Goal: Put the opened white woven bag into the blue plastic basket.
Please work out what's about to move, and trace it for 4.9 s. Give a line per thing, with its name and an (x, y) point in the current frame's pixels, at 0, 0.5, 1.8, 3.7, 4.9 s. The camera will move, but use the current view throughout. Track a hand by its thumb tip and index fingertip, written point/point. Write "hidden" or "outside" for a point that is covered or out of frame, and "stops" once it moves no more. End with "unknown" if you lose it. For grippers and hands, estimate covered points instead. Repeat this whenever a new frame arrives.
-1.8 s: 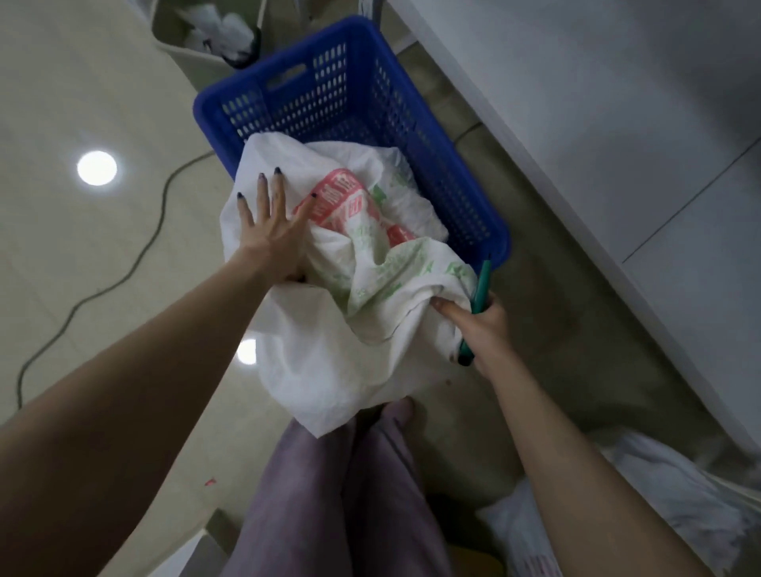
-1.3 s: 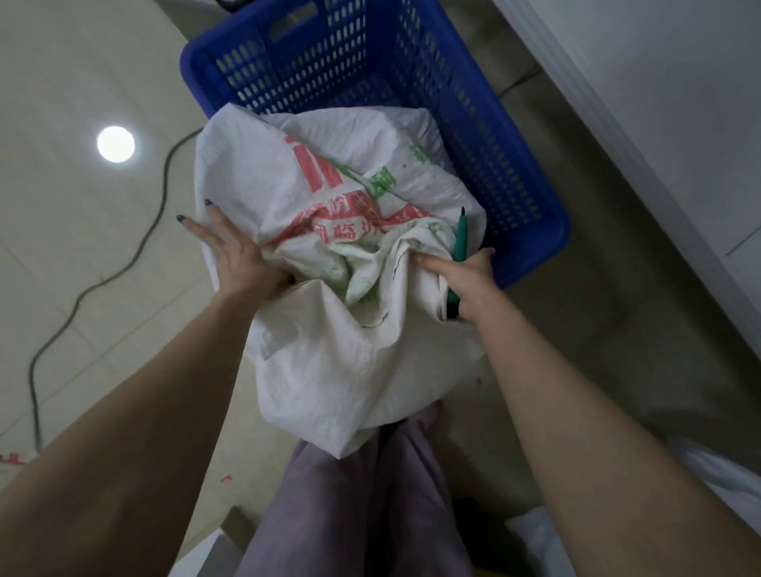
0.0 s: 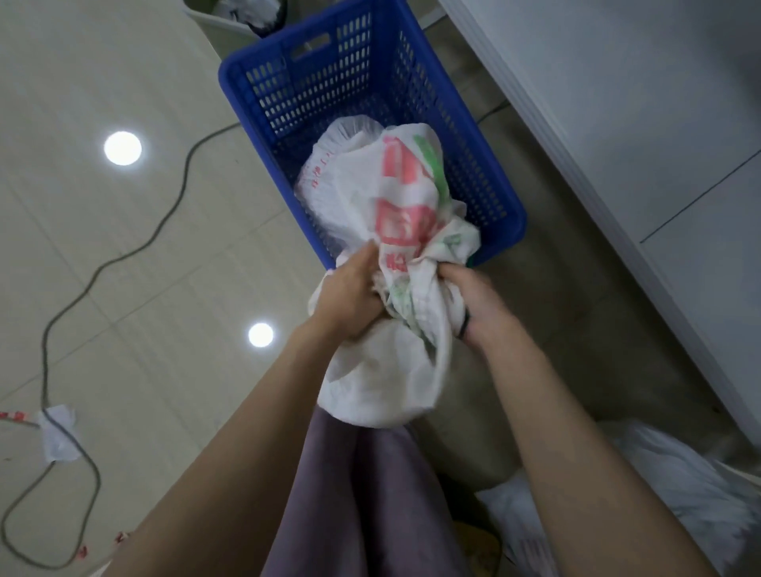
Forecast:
white woven bag with red and green print: (386, 268) (457, 290) (485, 314) outside outside
green utility knife: (465, 312) hidden (610, 328) outside hidden
left hand: (403, 287)/(391, 258) (454, 316)/(471, 309) (511, 344)/(492, 314) (644, 143)/(691, 146) (647, 52)/outside
right hand: (422, 269)/(420, 261) (531, 312)/(522, 309) (528, 330)/(526, 312) outside outside

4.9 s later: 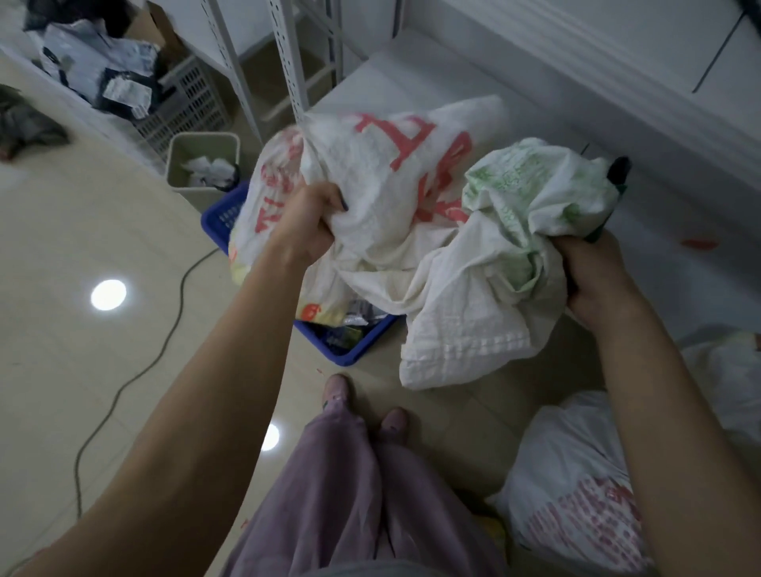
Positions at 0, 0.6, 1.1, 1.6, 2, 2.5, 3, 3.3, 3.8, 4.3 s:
white woven bag with red and green print: (422, 232) (495, 252) (498, 431) outside outside (291, 489) (216, 500) outside (159, 562) (189, 475)
green utility knife: (610, 196) (747, 152) outside outside outside outside hidden hidden outside hidden
left hand: (341, 213)/(330, 200) (449, 209)/(448, 184) unknown
right hand: (525, 224)/(531, 210) (623, 180)/(606, 173) unknown

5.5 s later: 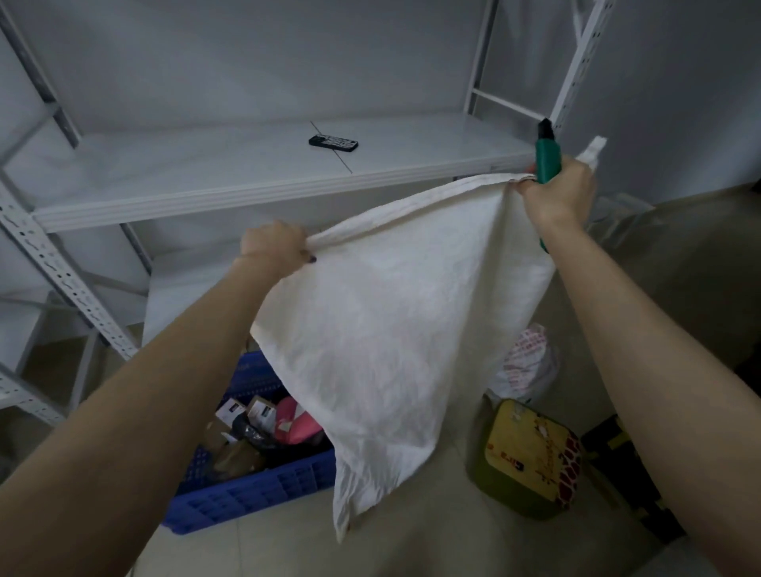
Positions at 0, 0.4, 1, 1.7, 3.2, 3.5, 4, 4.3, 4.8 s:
white woven bag with red and green print: (392, 315) (408, 314) (449, 345) (447, 360) (419, 327) (456, 344) (508, 366) (499, 369) (467, 330)
green utility knife: (548, 173) (564, 205) (548, 266) (554, 248) (556, 209) (610, 253) (683, 251) (665, 248) (588, 251)
left hand: (312, 248)/(295, 236) (338, 229)/(310, 215) (430, 269)/(428, 287) (446, 262)/(449, 272) (361, 210)/(315, 186) (388, 257)/(378, 237) (457, 269)/(452, 238) (422, 251)/(382, 246) (391, 202)/(400, 211)
right hand: (518, 179)/(535, 172) (546, 211)/(570, 210) (498, 257)/(513, 262) (496, 246)/(509, 246) (513, 215)/(528, 199) (562, 248)/(573, 234) (648, 254)/(676, 248) (639, 256)/(667, 250) (575, 219)/(583, 225)

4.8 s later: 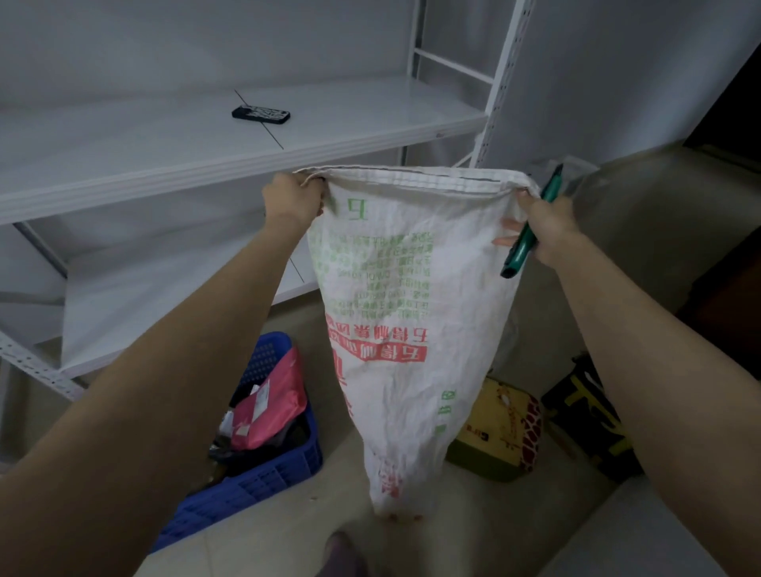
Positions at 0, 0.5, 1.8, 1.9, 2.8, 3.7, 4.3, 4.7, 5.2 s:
white woven bag with red and green print: (410, 321) (400, 213) (375, 441) (368, 461) (396, 522) (382, 470) (376, 451) (377, 450) (384, 448)
green utility knife: (533, 224) (559, 111) (502, 542) outside outside (408, 438) (410, 424) (418, 426) (396, 445)
left hand: (314, 182)/(324, 191) (303, 88)/(306, 103) (295, 528)/(296, 513) (273, 567)/(279, 552) outside (355, 432)/(353, 426) (366, 390)/(371, 386) (362, 382)/(365, 386) (366, 382)/(365, 364)
right hand: (517, 189)/(527, 195) (539, 79)/(547, 78) (464, 513)/(479, 523) (451, 557)/(468, 564) outside (402, 429)/(404, 428) (401, 408)/(409, 410) (410, 416)/(414, 416) (388, 431)/(390, 434)

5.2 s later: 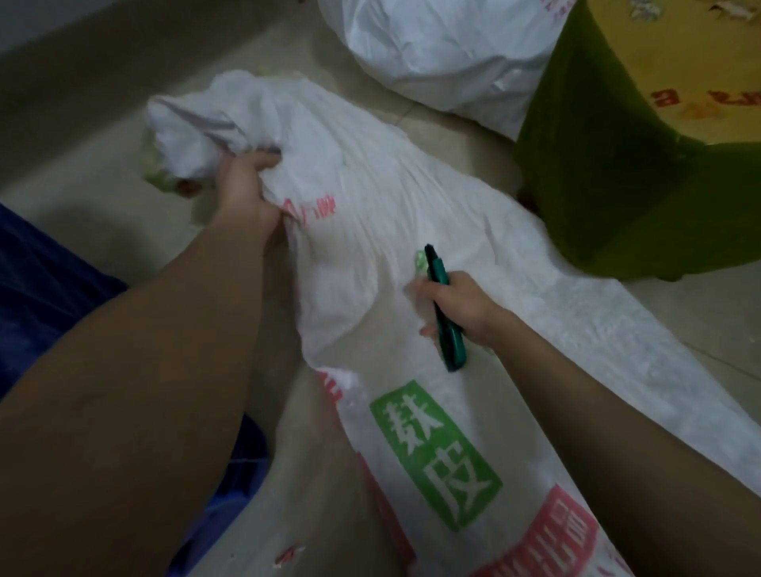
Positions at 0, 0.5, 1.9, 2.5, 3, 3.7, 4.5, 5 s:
white woven bag with red and green print: (422, 327) (414, 323) outside outside outside outside (405, 569) (411, 523)
green utility knife: (444, 309) (475, 311) hidden outside outside outside (405, 427) (445, 403)
left hand: (288, 174)/(269, 145) (359, 192)/(343, 149) outside outside outside outside (361, 568)/(296, 516) (369, 560)/(329, 471)
right hand: (409, 285)/(414, 293) (457, 278)/(444, 285) outside outside outside outside (352, 384)/(365, 394) (433, 409)/(452, 377)

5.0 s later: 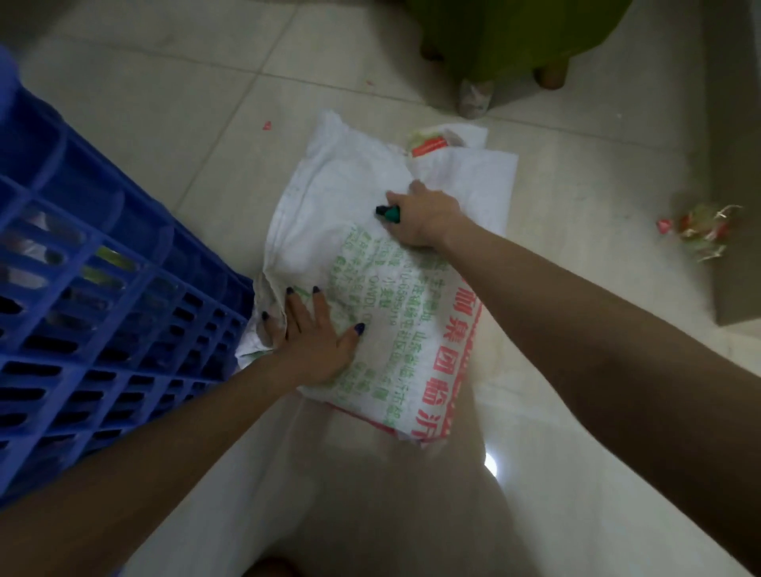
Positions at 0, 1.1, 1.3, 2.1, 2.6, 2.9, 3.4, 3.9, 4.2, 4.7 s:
white woven bag with red and green print: (380, 280) (645, 439) (693, 489) outside outside outside outside outside stops
green utility knife: (392, 214) outside outside outside outside outside outside outside hidden hidden
left hand: (360, 324)/(315, 285) (571, 419)/(542, 341) (608, 478)/(587, 389) outside outside outside outside (731, 441)/(741, 453) outside unknown
right hand: (383, 216)/(395, 196) outside outside outside outside outside outside outside unknown

